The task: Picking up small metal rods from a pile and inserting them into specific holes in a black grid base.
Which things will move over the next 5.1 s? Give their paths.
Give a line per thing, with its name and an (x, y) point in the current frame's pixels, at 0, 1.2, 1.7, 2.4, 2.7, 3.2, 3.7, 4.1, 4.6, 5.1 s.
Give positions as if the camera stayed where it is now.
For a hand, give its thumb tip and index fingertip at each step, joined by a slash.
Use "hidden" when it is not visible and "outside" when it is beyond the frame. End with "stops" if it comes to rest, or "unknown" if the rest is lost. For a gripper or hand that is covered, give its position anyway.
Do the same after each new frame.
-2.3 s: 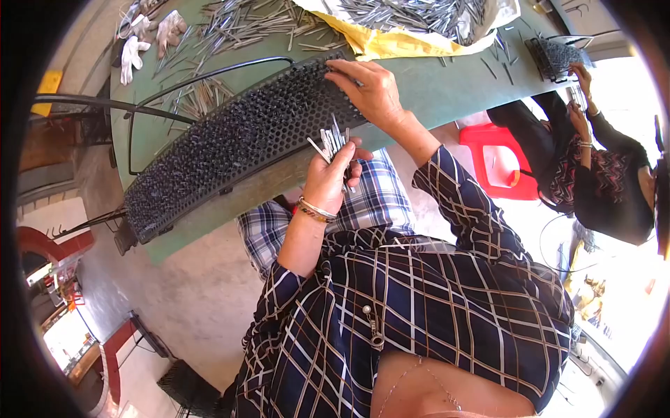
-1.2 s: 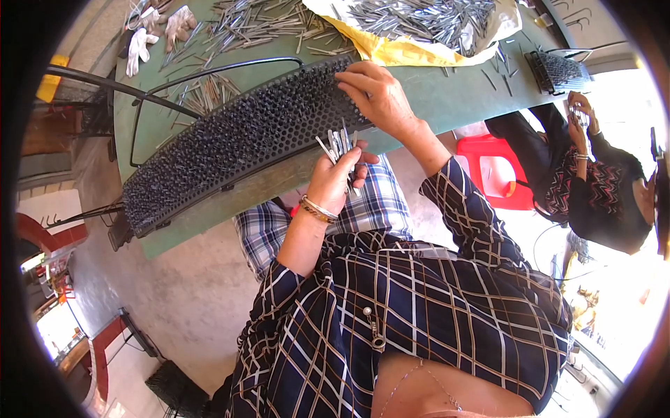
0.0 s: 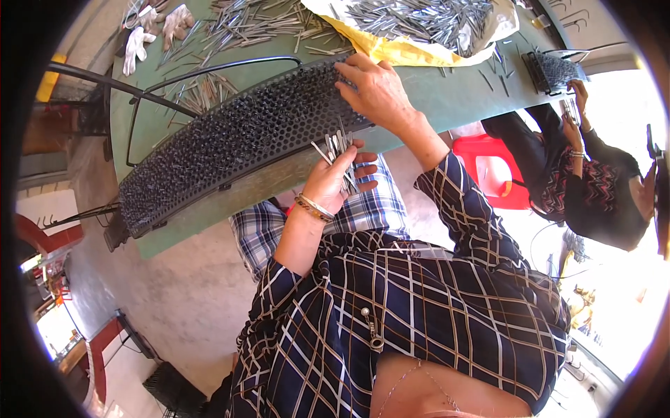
bunch of small metal rods: (339, 154) (338, 149) (335, 149) (338, 143) (343, 143) (335, 137) (339, 138) stops
small metal rod: hidden hidden hidden hidden (356, 133) (361, 119) hidden hidden hidden hidden
left hand: (352, 147)/(362, 146) (352, 145)/(361, 144) (352, 146)/(359, 143) (354, 145)/(362, 142) (359, 141)/(368, 138) (352, 133)/(362, 130) (354, 139)/(362, 138) (355, 139)/(363, 138) (361, 136)/(366, 131) (360, 140)/(364, 136)
right hand: (342, 81)/(341, 72) (332, 87)/(329, 74) (337, 85)/(334, 78) (344, 92)/(342, 80) (353, 118)/(352, 115) (363, 99)/(358, 95) (349, 75)/(343, 64) (345, 85)/(339, 75) (354, 116)/(352, 113) (361, 60)/(361, 52)

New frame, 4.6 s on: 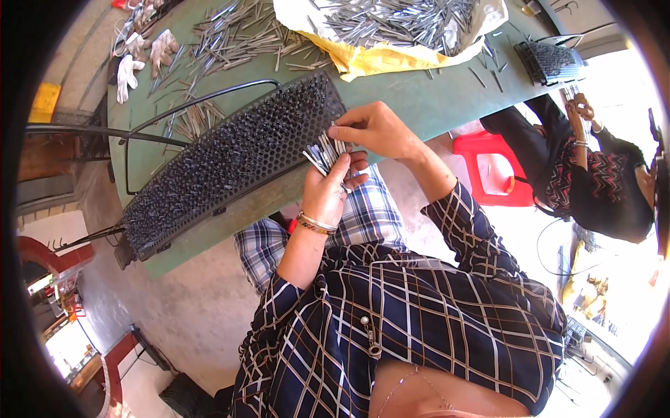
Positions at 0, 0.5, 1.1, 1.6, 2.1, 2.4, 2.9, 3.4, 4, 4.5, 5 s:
right hand: (334, 134)/(333, 130) (337, 75)/(337, 66) (332, 94)/(333, 87) (334, 134)/(339, 132) (327, 87)/(327, 73) (325, 95)/(324, 84) (333, 136)/(333, 133) (327, 89)/(325, 79) (328, 100)/(326, 90) (330, 99)/(329, 96) (314, 98)/(313, 91)

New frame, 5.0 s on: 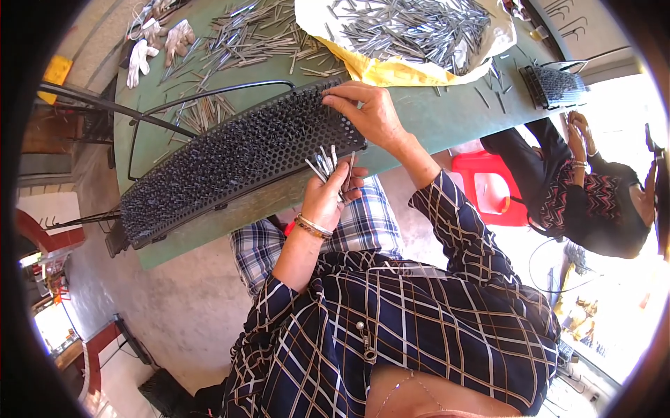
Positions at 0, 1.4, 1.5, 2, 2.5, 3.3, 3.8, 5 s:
right hand: (331, 103)/(331, 96) (330, 117)/(330, 109) (330, 114)/(330, 107) (347, 119)/(344, 120) (352, 127)/(348, 119) (345, 110)/(343, 101) (341, 113)/(338, 106) (332, 150)/(333, 142)

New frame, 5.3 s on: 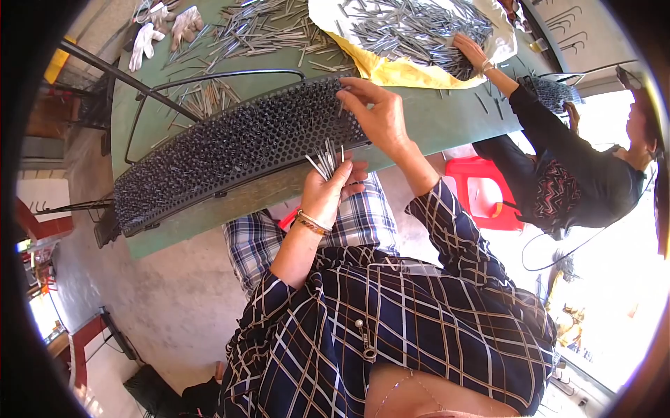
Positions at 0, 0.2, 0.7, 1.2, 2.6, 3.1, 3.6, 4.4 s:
right hand: (344, 96)/(343, 84) (339, 98)/(340, 84) (334, 103)/(335, 91) (340, 109)/(336, 96) (343, 118)/(342, 114) (330, 113)/(330, 103) (331, 115)/(330, 108) (326, 115)/(325, 109)

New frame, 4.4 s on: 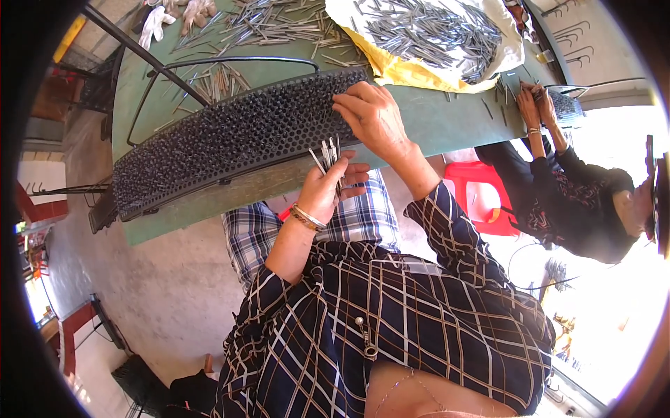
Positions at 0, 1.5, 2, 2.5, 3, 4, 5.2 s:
bunch of small metal rods: (328, 159) (310, 161) (317, 157) (315, 158) (317, 160) stops
left hand: (345, 159)/(356, 156) (321, 153)/(333, 151) (327, 154)/(336, 154) (329, 158)/(336, 157) (332, 160)/(334, 160) (333, 161)/(333, 162) (333, 160)/(344, 161)
right hand: (339, 108)/(339, 102) (332, 130)/(332, 125) (336, 105)/(335, 88) (322, 107)/(324, 95) (324, 115)/(326, 105) (324, 123)/(322, 109) (337, 104)/(334, 96)

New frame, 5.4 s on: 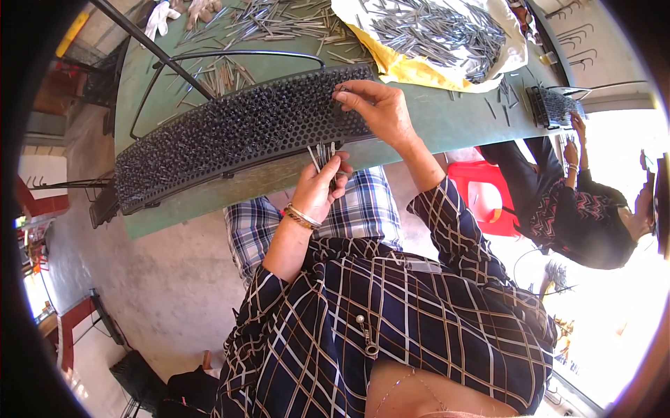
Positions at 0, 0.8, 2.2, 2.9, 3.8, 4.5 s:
bunch of small metal rods: (325, 159) (324, 158) (322, 160) (298, 163) stops
left hand: (335, 157)/(346, 157) (335, 157)/(345, 156) (332, 158)/(346, 158) (313, 159)/(327, 157) stops
right hand: (340, 99)/(338, 89) (340, 112)/(341, 103) (338, 114)/(339, 102) (319, 121)/(321, 116) (305, 116)/(304, 109) (300, 123)/(298, 113)

